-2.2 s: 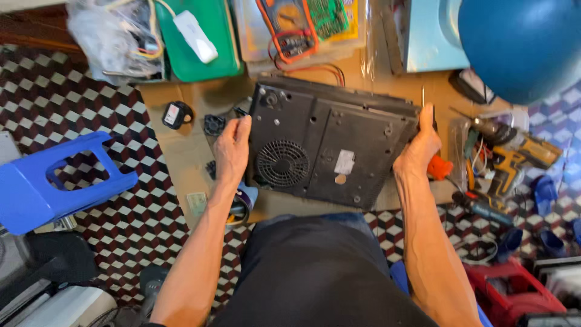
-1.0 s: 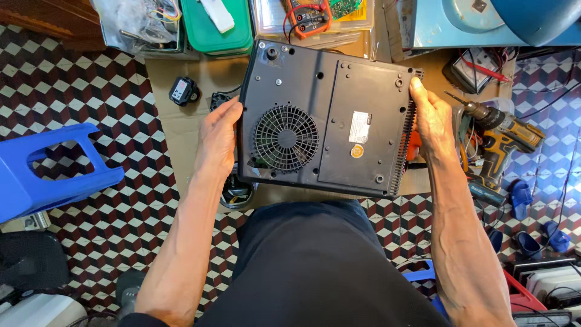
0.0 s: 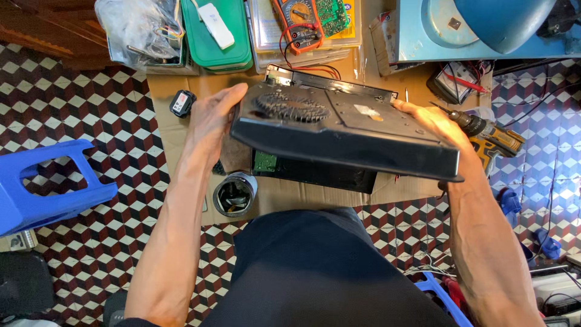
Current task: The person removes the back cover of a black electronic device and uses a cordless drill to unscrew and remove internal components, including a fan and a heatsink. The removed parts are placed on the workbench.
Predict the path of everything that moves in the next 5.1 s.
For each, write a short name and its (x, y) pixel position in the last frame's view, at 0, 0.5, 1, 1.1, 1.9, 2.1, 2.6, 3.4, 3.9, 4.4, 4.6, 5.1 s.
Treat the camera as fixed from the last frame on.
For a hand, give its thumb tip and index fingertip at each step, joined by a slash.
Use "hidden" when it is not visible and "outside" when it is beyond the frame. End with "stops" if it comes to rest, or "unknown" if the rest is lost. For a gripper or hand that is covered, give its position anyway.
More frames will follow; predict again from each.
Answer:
black cooker housing with copper coil and fan: (343, 127) (362, 102) (359, 97) (360, 97) (353, 82) (347, 83) (302, 77) (279, 95) (280, 93) (286, 94) (282, 99) (258, 116)
black cooker panel with green circuit board: (316, 171) (316, 171) (316, 171) (316, 171) (316, 171) (316, 171) (316, 171) (316, 171) (316, 171) (358, 130) (346, 133) (345, 145)
left hand: (239, 91)/(246, 91) (253, 64)/(263, 78) (251, 62)/(258, 68) (251, 63)/(260, 69) (236, 28)/(252, 36) (232, 43)/(241, 47) (193, 98)/(213, 105) (272, 196)/(267, 194) (275, 117)/(253, 101) (263, 109)/(246, 101) (260, 113)/(246, 108) (224, 136)/(217, 124)
right hand: (405, 111)/(392, 102) (410, 112)/(400, 112) (432, 111)/(425, 111) (433, 120)/(426, 121) (424, 127)/(417, 136) (416, 108)/(411, 118) (383, 43)/(384, 41) (307, 4)/(297, 2) (303, 8)/(298, 10) (367, 70)/(361, 70) (351, 75)/(351, 76) (338, 96)/(347, 100)

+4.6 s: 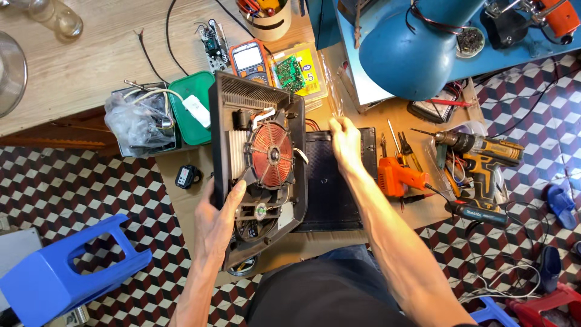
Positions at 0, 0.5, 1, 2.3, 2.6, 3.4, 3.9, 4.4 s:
black cooker housing with copper coil and fan: (259, 168) (240, 186) (234, 203) (321, 181) (323, 171) (334, 178) stops
black cooker panel with green circuit board: (329, 182) (334, 190) (347, 201) (457, 248) (446, 239) (426, 231) (417, 230) (424, 230)
left hand: (241, 184)/(234, 177) (212, 211)/(211, 196) (189, 229)/(200, 221) (286, 187)/(271, 182) (285, 172)/(286, 170) (312, 167)/(306, 155) (352, 174)/(360, 166) (359, 171)/(362, 167)
right hand: (332, 122)/(334, 121) (324, 142)/(335, 143) (357, 160)/(370, 161) (497, 197)/(525, 216) (469, 175)/(496, 187) (441, 142)/(443, 146) (432, 148)/(430, 147) (437, 150)/(436, 151)

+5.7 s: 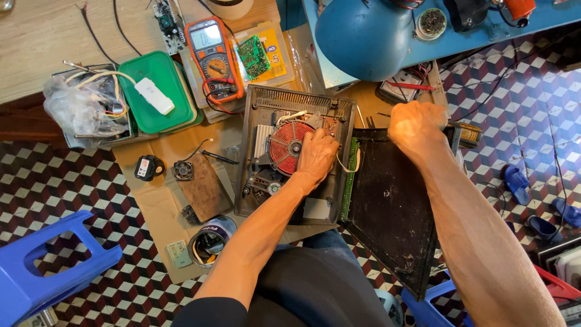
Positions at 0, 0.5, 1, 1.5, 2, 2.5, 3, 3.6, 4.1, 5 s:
black cooker housing with copper coil and fan: (295, 154) (295, 154) (295, 154) (295, 154) (295, 154) (295, 154) (295, 154) (294, 150) (283, 148) (258, 133)
black cooker panel with green circuit board: (390, 202) (390, 203) (393, 201) (392, 200) (393, 199) (391, 202) (396, 198) (397, 214) (444, 232) (443, 188)
left hand: (331, 151)/(333, 149) (328, 157)/(332, 152) (330, 154)/(331, 153) (327, 155)/(330, 154) (327, 155)/(331, 155) (326, 157)/(330, 158) (343, 190)/(346, 170) (269, 216)/(265, 213) (251, 203)/(254, 198) (379, 206)/(383, 209)
right hand: (402, 125)/(402, 126) (402, 129)/(405, 136) (400, 124)/(398, 126) (397, 125)/(398, 129) (396, 122)/(396, 125) (396, 125)/(396, 127) (393, 122)/(393, 126) (409, 157)/(435, 166) (523, 223)/(521, 236) (512, 160)/(508, 159)

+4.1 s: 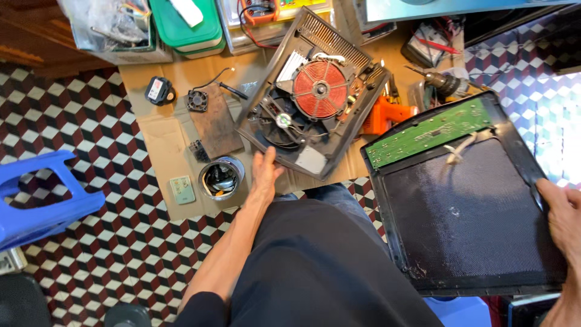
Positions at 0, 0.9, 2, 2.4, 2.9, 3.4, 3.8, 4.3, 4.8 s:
black cooker housing with copper coil and fan: (313, 95) (290, 75) stops
black cooker panel with green circuit board: (458, 198) (495, 153) outside outside outside outside outside outside outside
blue plastic stool: (41, 200) (41, 200) (41, 200) (41, 200) (41, 200) (41, 200) (41, 200) (41, 200) outside
left hand: (272, 149)/(273, 147) (418, 150)/(418, 156) outside outside outside (2, 207)/(9, 201) (11, 205)/(25, 199) (27, 204)/(44, 198) (17, 204)/(46, 208)
right hand: (543, 189)/(536, 204) (543, 127)/(535, 130) outside (339, 81)/(341, 84) (267, 53)/(270, 55) (147, 134)/(157, 136) (69, 164)/(105, 156) (49, 187)/(65, 187) (44, 170)/(61, 171)

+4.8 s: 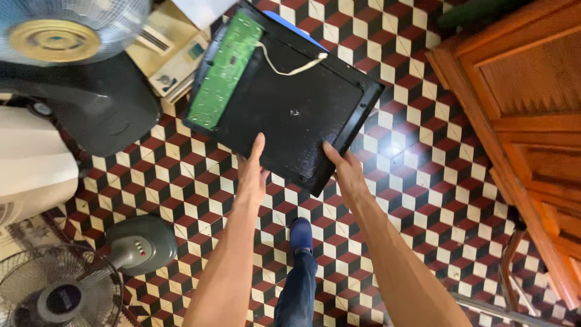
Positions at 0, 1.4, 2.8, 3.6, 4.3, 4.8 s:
black cooker panel with green circuit board: (284, 100) (541, 276) stops
blue plastic stool: (295, 32) (521, 235) hidden hidden hidden hidden
left hand: (261, 141)/(248, 140) (450, 198)/(439, 170) outside outside outside outside
right hand: (327, 146)/(324, 146) (345, 305)/(340, 302) outside outside outside outside

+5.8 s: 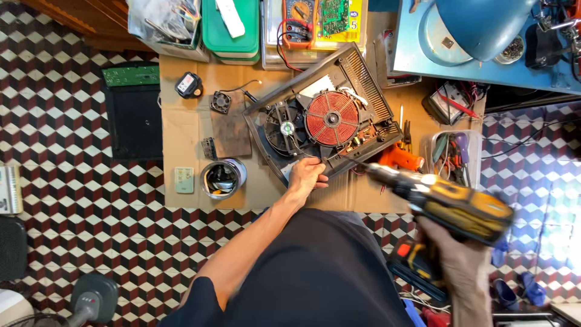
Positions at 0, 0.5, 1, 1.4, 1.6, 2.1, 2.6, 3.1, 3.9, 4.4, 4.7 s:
yellow and black cordless drill: (447, 216) (423, 184) (393, 176) (381, 169) (378, 169) (371, 166) (358, 159) (350, 155) (379, 150) (479, 129) (474, 137)
left hand: (322, 166)/(320, 162) (327, 165)/(320, 157) (329, 166)/(324, 157) (330, 165)/(327, 159) (330, 165)/(327, 160) (331, 166)/(328, 160) (329, 166)/(328, 160) (330, 167)/(328, 160) (329, 164)/(328, 159) (343, 147)/(343, 142) (317, 144)/(317, 140)
right hand: (424, 220)/(436, 201) (401, 210)/(403, 197) (382, 215)/(383, 203) (376, 209)/(375, 199) (374, 208)/(375, 202) (370, 207)/(375, 201) (361, 199)/(371, 194) (352, 196)/(360, 182) (363, 201)/(374, 191) (428, 164)/(433, 156) (433, 166)/(439, 158)

